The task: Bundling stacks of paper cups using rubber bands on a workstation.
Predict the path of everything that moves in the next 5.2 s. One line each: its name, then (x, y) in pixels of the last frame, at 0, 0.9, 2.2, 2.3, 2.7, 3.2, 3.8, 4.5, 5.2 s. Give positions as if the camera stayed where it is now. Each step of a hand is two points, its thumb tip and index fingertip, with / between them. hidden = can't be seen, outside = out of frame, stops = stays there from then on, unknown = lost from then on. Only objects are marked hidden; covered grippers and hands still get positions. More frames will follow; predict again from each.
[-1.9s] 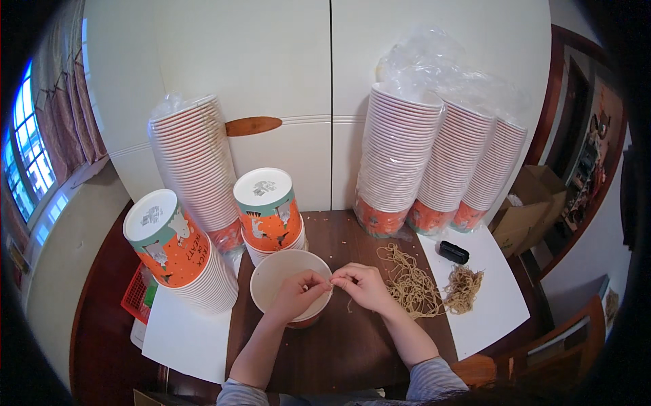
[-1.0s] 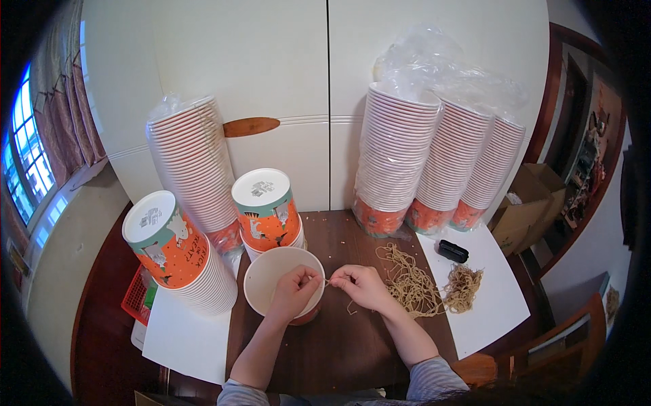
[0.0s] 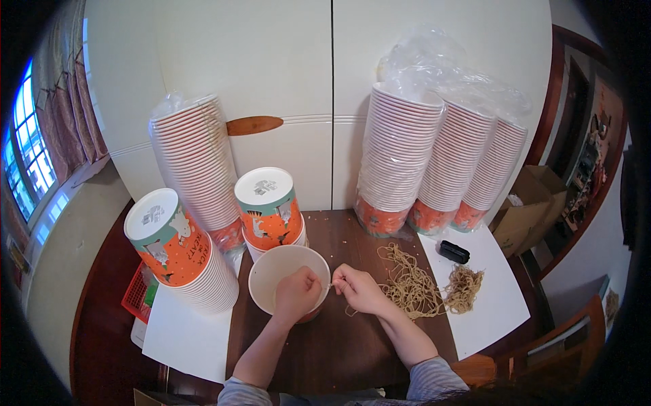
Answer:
orange paper bucket with white interior: (288, 283) (294, 283) (313, 303) (313, 303) (313, 303) (311, 302) (311, 299) (310, 299) (310, 321)
piece of jute twine: (330, 285) (334, 286) (324, 359) (324, 358) (328, 363) (328, 374) (327, 376) (348, 369) (338, 384)
left hand: (316, 280)/(312, 281) (321, 285)/(317, 281) (322, 371)/(323, 370) (324, 371)/(324, 369) (329, 359)/(329, 360) (326, 341)/(324, 344) (323, 337)/(321, 338) (319, 341)/(313, 328) (305, 377)/(299, 357)
right hand: (336, 280)/(337, 281) (345, 282)/(342, 273) (323, 377)/(322, 377) (324, 377)/(323, 377) (335, 381)/(331, 381) (337, 393)/(334, 390) (337, 398)/(333, 394) (380, 404)/(377, 403) outside

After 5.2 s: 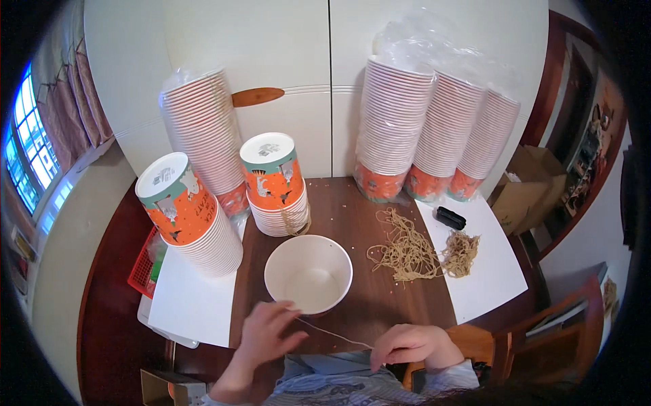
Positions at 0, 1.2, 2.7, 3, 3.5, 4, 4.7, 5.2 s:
orange paper bucket with white interior: (308, 275) (305, 271) (307, 283) (305, 266) (314, 238) (315, 239) (312, 247) (307, 264)
piece of jute twine: (336, 335) (342, 242) (338, 248) (344, 249) (355, 272) (346, 272) (327, 267) (320, 279)
left hand: (304, 333)/(298, 310) (332, 300)/(329, 300) (300, 244)/(299, 241) (294, 238)/(294, 232) (276, 241)/(279, 239) (281, 245)/(283, 242) (284, 243)/(288, 238) (288, 238)/(289, 230)
right hand: (386, 362)/(377, 366) (343, 218)/(344, 214) (341, 236)/(338, 236) (347, 229)/(349, 229) (349, 255)/(346, 250) (348, 261)/(344, 251) (347, 262)/(342, 254) (340, 257)/(335, 244)

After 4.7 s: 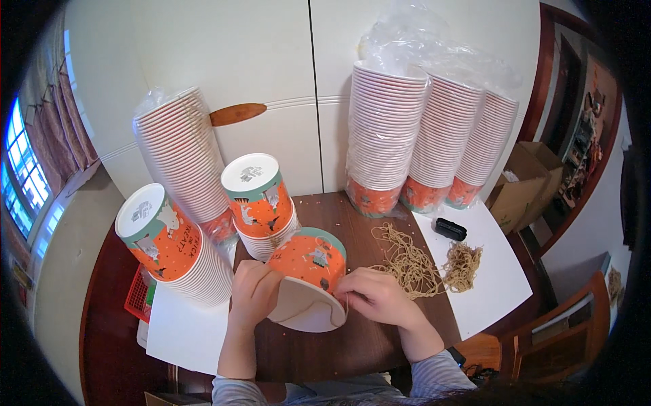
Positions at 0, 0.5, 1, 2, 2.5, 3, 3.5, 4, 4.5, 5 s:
orange paper bucket with white interior: (307, 279) (303, 296) (309, 304) (306, 303) (308, 317) (315, 317) stops
piece of jute twine: (323, 303) (318, 315) (326, 306) (316, 289) (314, 289) (319, 287) (331, 282) (329, 278) (327, 286) (332, 282)
left hand: (277, 277)/(280, 274) (281, 271)/(281, 264) (297, 271)/(293, 267) (305, 289)/(306, 287) (298, 280)/(303, 283) (328, 281)/(331, 274) (336, 281)/(335, 280) (330, 277)/(331, 277) (332, 275)/(327, 273) (332, 278)/(324, 274)
right hand: (345, 297)/(339, 289) (338, 291)/(331, 277) (337, 275)/(332, 265) (338, 273)/(334, 268) (330, 282)/(327, 277) (327, 283)/(324, 279) (343, 273)/(341, 265) (349, 269)/(351, 264) (343, 299)/(345, 296) (343, 280)/(343, 272)

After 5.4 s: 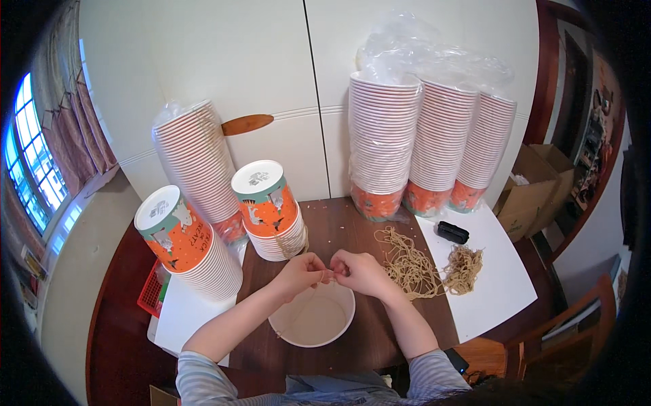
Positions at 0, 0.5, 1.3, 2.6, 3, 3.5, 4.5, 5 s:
left hand: (331, 273)/(323, 271) (332, 297)/(328, 292) (333, 286)/(331, 280) (330, 274)/(332, 270) (331, 274)/(331, 271) (330, 274)/(329, 268) (330, 270)/(323, 259) (328, 267)/(324, 259)

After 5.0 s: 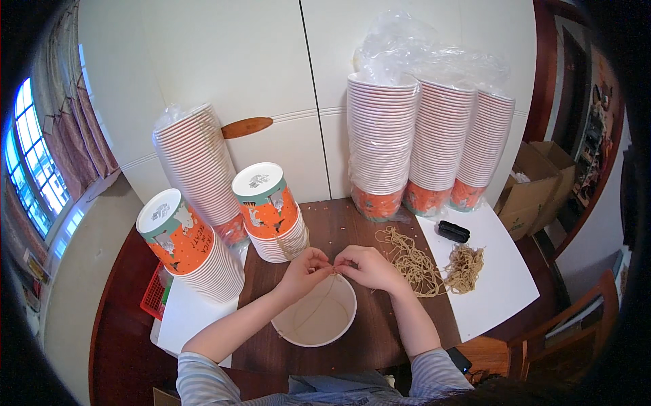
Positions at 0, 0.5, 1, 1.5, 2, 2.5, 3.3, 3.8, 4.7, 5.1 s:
orange paper bucket with white interior: (314, 309) (314, 309) (314, 309) (314, 309) (314, 309) (314, 309) (314, 309) (314, 309) (313, 297) (299, 300)
piece of jute twine: (330, 285) (334, 276) (332, 271) (323, 277) (318, 278) (317, 286) (314, 285) (315, 279) (339, 267) (321, 296)
left hand: (330, 268)/(325, 259) (338, 278)/(335, 275) (331, 270)/(332, 269) (325, 260)/(326, 261) (317, 253)/(318, 255) (322, 276)/(323, 278) (321, 269)/(322, 270) (315, 265)/(315, 264) (323, 329)/(316, 316) (286, 329)/(286, 325)

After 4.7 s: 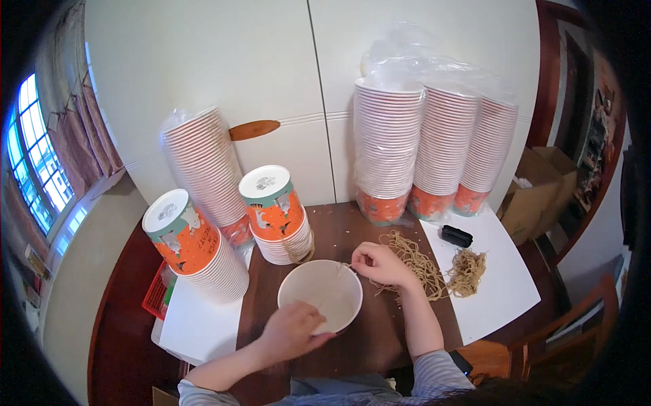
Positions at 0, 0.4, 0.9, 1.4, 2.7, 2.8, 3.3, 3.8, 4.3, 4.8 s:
orange paper bucket with white interior: (319, 298) (313, 299) (291, 300) (296, 303) (300, 309) (301, 309) (298, 309) (309, 301) stops
piece of jute twine: (343, 270) (324, 298) (315, 310) (313, 338) (334, 334) (338, 329) (331, 331) (320, 342) (335, 339) (334, 338)
left hand: (327, 330)/(320, 318) (290, 331)/(289, 327) (300, 322)/(301, 312) (305, 340)/(305, 332) (314, 350)/(315, 345) (314, 351)/(315, 345) (301, 361)/(305, 354) (276, 350)/(277, 344) (332, 349)/(331, 343) (335, 347)/(331, 345)
right hand: (355, 267)/(356, 262) (346, 287)/(347, 283) (325, 314)/(327, 310) (325, 345)/(319, 340) (349, 320)/(347, 325) (355, 313)/(357, 322) (351, 306)/(352, 311) (334, 334)/(332, 336) (337, 338)/(334, 337) (336, 340)/(333, 338)

